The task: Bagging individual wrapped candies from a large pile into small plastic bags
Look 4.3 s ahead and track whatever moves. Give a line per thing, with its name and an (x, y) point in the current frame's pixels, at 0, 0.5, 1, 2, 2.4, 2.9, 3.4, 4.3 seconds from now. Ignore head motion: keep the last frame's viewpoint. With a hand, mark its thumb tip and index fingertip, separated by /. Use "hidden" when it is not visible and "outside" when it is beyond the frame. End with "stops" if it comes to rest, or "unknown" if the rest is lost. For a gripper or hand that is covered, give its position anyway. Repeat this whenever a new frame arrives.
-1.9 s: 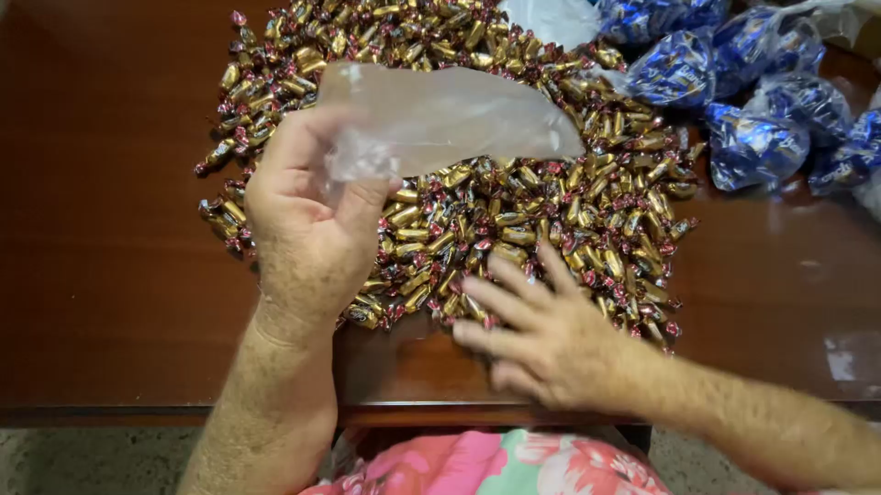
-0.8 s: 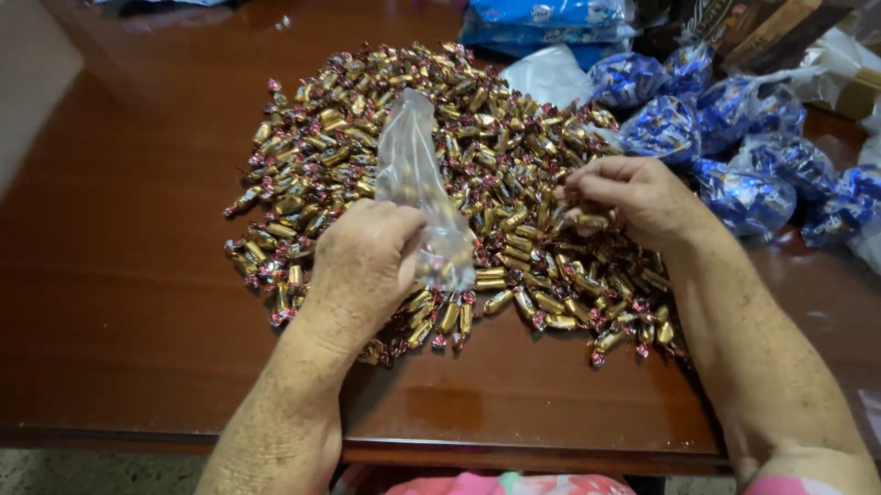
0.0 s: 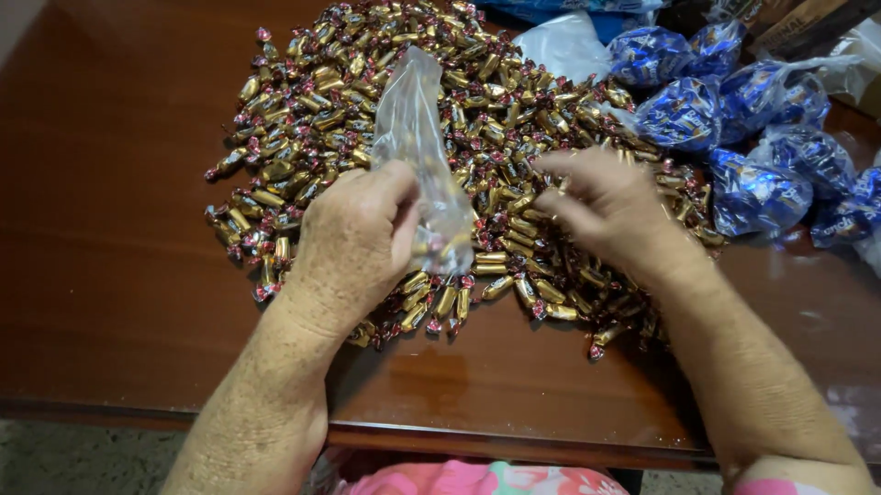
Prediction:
small clear plastic bag: (421, 162) (421, 166) (379, 148) (271, 184) (260, 193) (337, 123) (383, 179) (416, 190)
handful of gold-wrapped candies: (557, 190) (485, 261) hidden hidden hidden hidden hidden hidden
handful of gold-wrapped candies: hidden hidden hidden hidden hidden hidden (515, 182) (578, 212)
left hand: (418, 201)/(416, 204) (445, 198)/(446, 204) (446, 202)/(462, 201) (380, 169)/(396, 169) (372, 167)/(378, 167) (230, 149)/(237, 148) (294, 148)/(302, 148) (338, 154)/(343, 159)
right hand: (546, 185)/(528, 160) (506, 265)/(482, 264) (439, 229)/(422, 227) (394, 188)/(364, 155) (414, 201)/(347, 116) (373, 45)/(369, 45) (530, 198)/(515, 183) (581, 237)/(567, 193)

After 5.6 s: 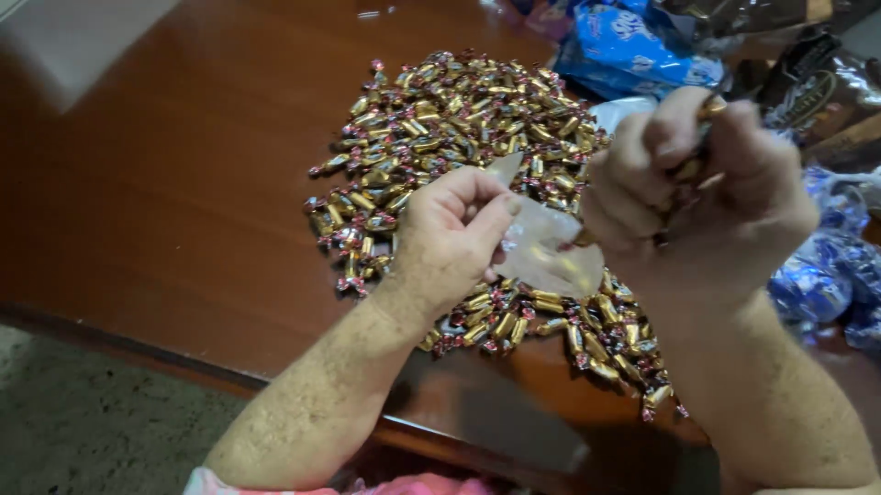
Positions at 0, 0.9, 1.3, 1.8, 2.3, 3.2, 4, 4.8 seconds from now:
small clear plastic bag: (544, 245) (512, 207) (532, 211) (538, 209) (539, 212) (548, 229) (522, 218) (540, 217)
handful of gold-wrapped candies: hidden hidden hidden (653, 222) (665, 208) (668, 226) hidden hidden
left hand: (518, 199)/(513, 210) (481, 174)/(483, 179) (478, 171)/(477, 180) (482, 170)/(480, 174) (482, 175)/(480, 177) (505, 194)/(503, 202) (489, 182)/(491, 193) (491, 174)/(491, 183)
right hand: (732, 111)/(669, 161) (536, 186)/(506, 179) (558, 291)/(552, 223) (648, 208)/(634, 203) (663, 201)/(648, 188) (649, 240)/(655, 212) (556, 182)/(551, 174) (639, 210)/(639, 204)

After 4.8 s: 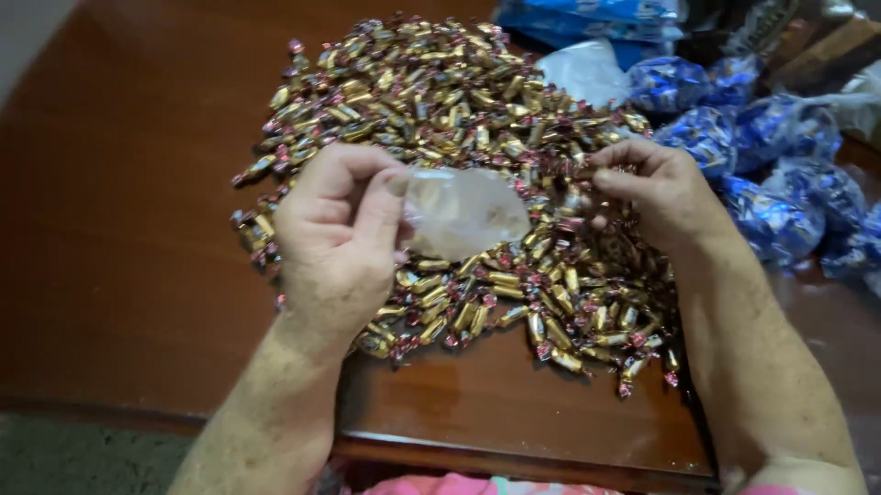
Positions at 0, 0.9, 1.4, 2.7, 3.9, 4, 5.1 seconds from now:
small clear plastic bag: (464, 213) (471, 216) (469, 216) (444, 233) (460, 167) stops
handful of gold-wrapped candies: (585, 179) (636, 193) (605, 208) hidden hidden hidden hidden
handful of gold-wrapped candies: hidden hidden hidden hidden (605, 195) (602, 195) (562, 224)
left hand: (400, 173)/(403, 182) (406, 183)/(409, 187) (412, 183)/(412, 189) (412, 186)/(417, 195) (399, 175)/(399, 181) (400, 174)/(400, 181) (403, 179)/(406, 185)
right hand: (594, 177)/(594, 170) (619, 172)/(643, 168) (598, 217)/(598, 225) (483, 196)/(484, 210) (625, 162)/(592, 152) (608, 189)/(590, 153) (563, 239)/(545, 214)

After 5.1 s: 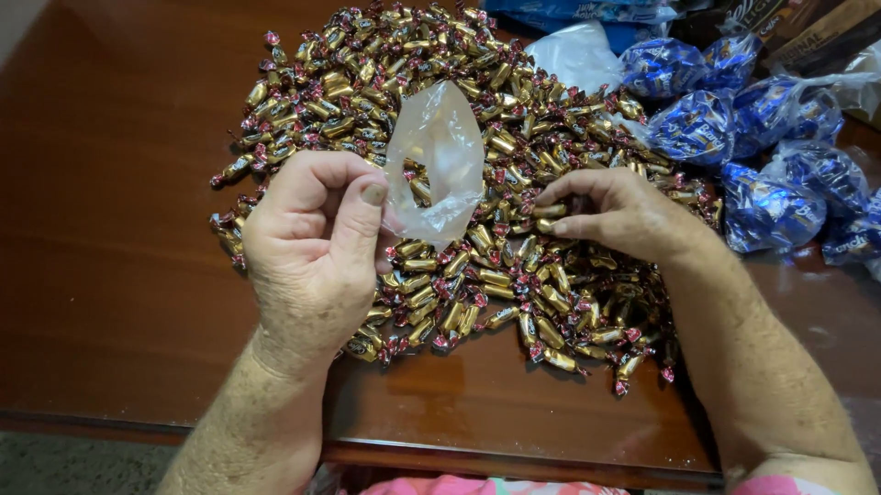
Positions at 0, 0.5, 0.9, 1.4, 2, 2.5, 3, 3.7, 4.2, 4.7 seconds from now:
small clear plastic bag: (435, 162) (432, 171) (419, 216) (403, 172) (436, 167) (444, 169) (444, 172) (446, 175) (443, 175) (435, 175)
handful of gold-wrapped candies: (553, 216) (568, 178) (413, 187) hidden hidden hidden hidden hidden hidden hidden
handful of gold-wrapped candies: hidden hidden hidden hidden (608, 195) (616, 192) (582, 214) (552, 226) (578, 208) (576, 204)
left hand: (373, 180)/(378, 185) (388, 188)/(392, 198) (378, 187)/(385, 197) (360, 172)/(368, 180) (382, 169)/(386, 179) (389, 176)/(389, 180) (393, 178)/(397, 185) (398, 181)/(401, 190) (403, 186)/(406, 195) (406, 191)/(409, 200)
right hand: (555, 231)/(535, 206) (582, 191)/(566, 158) (419, 185)/(406, 182) (500, 187)/(484, 137) (595, 190)/(592, 195) (634, 152)/(602, 163) (576, 212)/(563, 200) (556, 237)/(550, 222) (580, 213)/(571, 195) (575, 221)/(578, 201)

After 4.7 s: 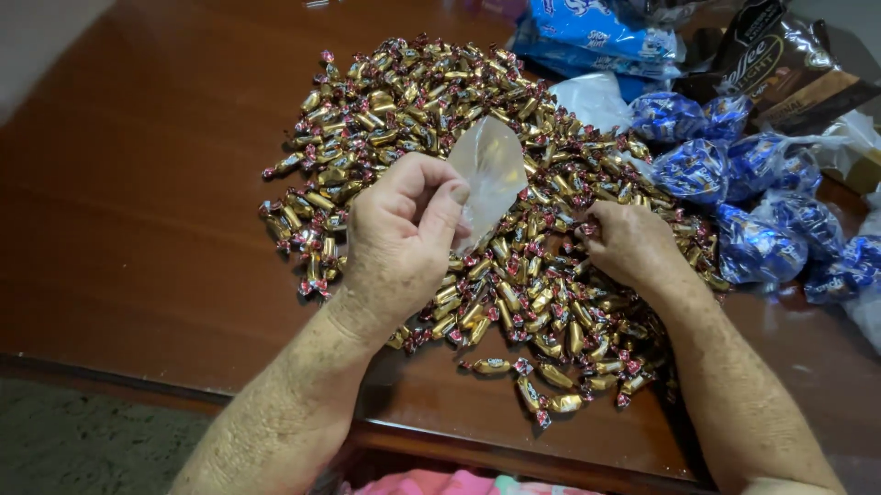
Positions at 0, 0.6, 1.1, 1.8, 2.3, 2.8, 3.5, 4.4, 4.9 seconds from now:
small clear plastic bag: (487, 176) (474, 210) (473, 186) (491, 176) (493, 179) (495, 187) (498, 186) (500, 183) (453, 214)
handful of gold-wrapped candies: (585, 227) (498, 184) hidden hidden hidden hidden hidden hidden hidden
handful of gold-wrapped candies: hidden hidden hidden hidden (631, 218) (639, 231) (633, 235) (641, 225) (443, 147)
left hand: (461, 187)/(462, 195) (452, 182)/(455, 190) (428, 169)/(433, 174) (450, 166)/(452, 174) (449, 169)/(453, 175) (447, 168)/(443, 174) (452, 170)/(449, 179) (463, 174)/(464, 186) (425, 156)/(431, 166)
right hand: (583, 242)/(586, 225) (503, 183)/(475, 170) (511, 189)/(494, 146) (594, 290)/(596, 215) (642, 215)/(632, 195) (651, 234)/(632, 206) (638, 244)/(628, 203) (636, 203)/(628, 195) (458, 156)/(450, 138)

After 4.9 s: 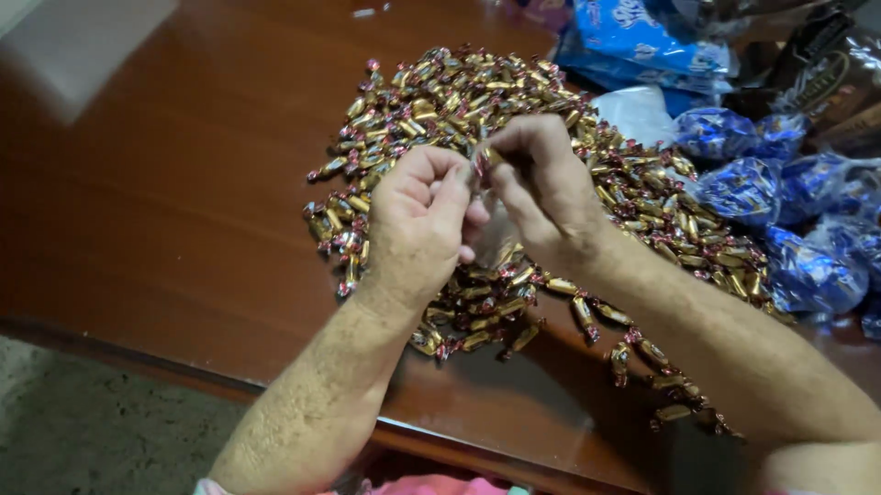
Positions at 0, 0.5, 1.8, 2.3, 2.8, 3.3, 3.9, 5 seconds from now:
small clear plastic bag: (493, 227) (519, 202) (532, 201) (535, 202) (537, 201) (535, 198) (479, 233) (522, 211)
handful of gold-wrapped candies: hidden hidden (701, 219) (700, 222) (633, 248) (679, 198) (472, 167) hidden
left hand: (468, 169)/(473, 179) (474, 168)/(476, 180) (484, 174)/(480, 183) (489, 175)/(486, 185) (491, 180)/(487, 189) (499, 182)/(500, 192) (452, 158)/(466, 173) (482, 178)/(495, 191)
right hand: (503, 171)/(496, 152) (580, 260)/(577, 198) (700, 212)/(690, 195) (756, 188)/(682, 188) (629, 253)/(625, 247) (666, 210)/(677, 223) (472, 193)/(473, 180) (609, 327)/(603, 319)

